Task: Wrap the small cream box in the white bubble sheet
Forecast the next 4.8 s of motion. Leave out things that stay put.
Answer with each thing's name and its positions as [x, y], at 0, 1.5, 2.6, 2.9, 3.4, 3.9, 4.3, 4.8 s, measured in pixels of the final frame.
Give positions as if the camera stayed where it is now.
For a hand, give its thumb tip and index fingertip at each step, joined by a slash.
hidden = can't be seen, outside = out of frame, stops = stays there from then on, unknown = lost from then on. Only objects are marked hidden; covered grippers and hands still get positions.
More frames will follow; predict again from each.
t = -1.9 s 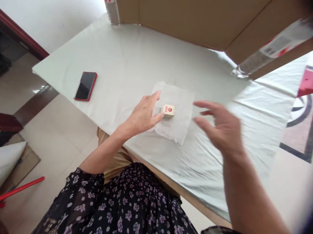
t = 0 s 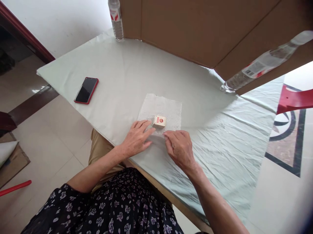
small cream box with red logo: [159, 122] hidden hidden hidden hidden [160, 135] [162, 134] [163, 135]
white bubble wrap sheet: [160, 120] [162, 122] [160, 122] [162, 122] [167, 123] [168, 127] [166, 124] [167, 124]
left hand: [149, 139]/[154, 131] [157, 129]/[155, 130] [145, 126]/[139, 124] [145, 127]/[140, 128] [154, 128]/[152, 128] [156, 132]/[158, 133] [157, 134]/[159, 133] [158, 134]/[159, 134]
right hand: [167, 136]/[162, 135] [160, 138]/[156, 134] [154, 134]/[152, 130] [154, 133]/[153, 132] [154, 140]/[156, 136] [183, 143]/[184, 138] [173, 132]/[181, 126] [169, 131]/[178, 120]

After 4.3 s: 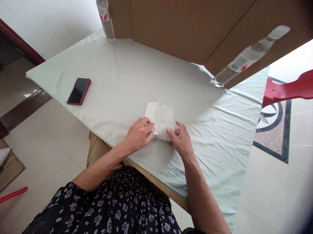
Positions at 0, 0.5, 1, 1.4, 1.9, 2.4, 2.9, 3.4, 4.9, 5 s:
small cream box with red logo: [156, 130] [157, 130] [156, 130] [154, 129] [153, 129] hidden hidden hidden [156, 123] [156, 122]
white bubble wrap sheet: [160, 121] [160, 120] [154, 118] [152, 116] [152, 118] [153, 117] [155, 118] [155, 117] [155, 121] [156, 120]
left hand: [151, 130]/[153, 129] [152, 130]/[153, 130] [152, 131]/[155, 125] [152, 130]/[154, 118] [151, 130]/[154, 124] [152, 132]/[157, 121] [152, 131]/[156, 125] [152, 131]/[157, 125] [153, 116]/[148, 120] [154, 114]/[149, 120]
right hand: [166, 127]/[174, 121] [161, 126]/[170, 115] [157, 127]/[162, 116] [159, 134]/[157, 116] [162, 123]/[161, 109] [157, 121]/[154, 113] [153, 113]/[156, 112] [152, 114]/[154, 115] [159, 115]/[155, 115] [157, 119]/[155, 114]

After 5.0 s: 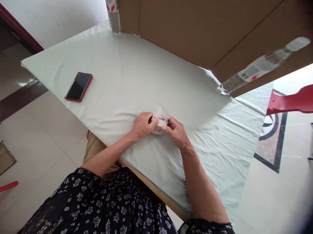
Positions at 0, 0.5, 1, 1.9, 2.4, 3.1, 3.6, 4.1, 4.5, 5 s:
small cream box with red logo: [159, 126] [157, 126] [157, 124] [153, 117] [154, 118] [154, 116] [153, 116] [150, 119] stops
white bubble wrap sheet: [159, 124] [157, 123] [157, 123] [153, 117] [155, 118] [154, 116] [152, 117] [150, 119] stops
left hand: [157, 118]/[151, 123] [158, 128]/[159, 115] [159, 126]/[160, 115] [153, 112]/[153, 110] [153, 113]/[153, 110] [147, 114]/[152, 108] [142, 109]/[145, 101] [135, 109]/[140, 101] [135, 120]/[135, 111] [122, 141]/[120, 127]
right hand: [161, 124]/[159, 118] [162, 118]/[159, 117] [161, 109]/[160, 110] [158, 116]/[155, 112] [150, 124]/[155, 105] [150, 122]/[152, 108] [149, 123]/[155, 104] [163, 116]/[163, 102] [173, 110]/[169, 105] [162, 138]/[162, 127]

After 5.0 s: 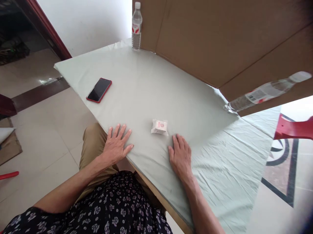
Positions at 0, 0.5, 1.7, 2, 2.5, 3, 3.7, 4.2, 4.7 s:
white bubble wrap sheet: [159, 127] [159, 127] [162, 127] [161, 126] [162, 128] [162, 127] [167, 124] [165, 124] [168, 122]
left hand: [131, 144]/[131, 131] [152, 133]/[153, 118] [156, 131]/[163, 113] [155, 131]/[163, 114] [156, 131]/[163, 113] [156, 131]/[163, 112] [162, 137]/[166, 116] [162, 127]/[166, 115] [163, 129]/[161, 120]
right hand: [170, 146]/[171, 136] [176, 153]/[173, 148] [164, 127]/[164, 124] [164, 123]/[162, 124] [168, 122]/[167, 118] [167, 118]/[164, 120] [178, 101]/[174, 103] [168, 117]/[173, 118] [177, 122]/[174, 125]

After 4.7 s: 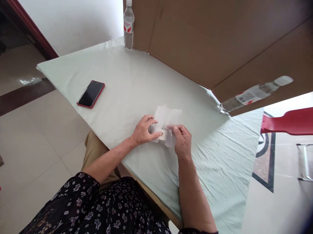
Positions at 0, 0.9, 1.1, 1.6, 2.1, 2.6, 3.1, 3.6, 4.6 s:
small cream box with red logo: [159, 134] [160, 133] [160, 133] [160, 133] [187, 139] [195, 148] [195, 148] [195, 148] [175, 137]
white bubble wrap sheet: [166, 126] [164, 126] [165, 127] [161, 136] [161, 135] [158, 131] [158, 130] [157, 129] [158, 133]
left hand: [161, 134]/[158, 124] [151, 125]/[153, 116] [156, 129]/[156, 113] [146, 138]/[145, 132] [152, 148]/[154, 133] [155, 147]/[154, 132] [150, 142]/[150, 132] [146, 147]/[149, 130] [147, 146]/[152, 131]
right hand: [174, 126]/[172, 128] [182, 128]/[182, 125] [170, 133]/[171, 128] [164, 150]/[161, 148] [183, 143]/[190, 134] [163, 140]/[166, 129] [162, 140]/[165, 130] [165, 140]/[167, 131] [173, 140]/[179, 130]

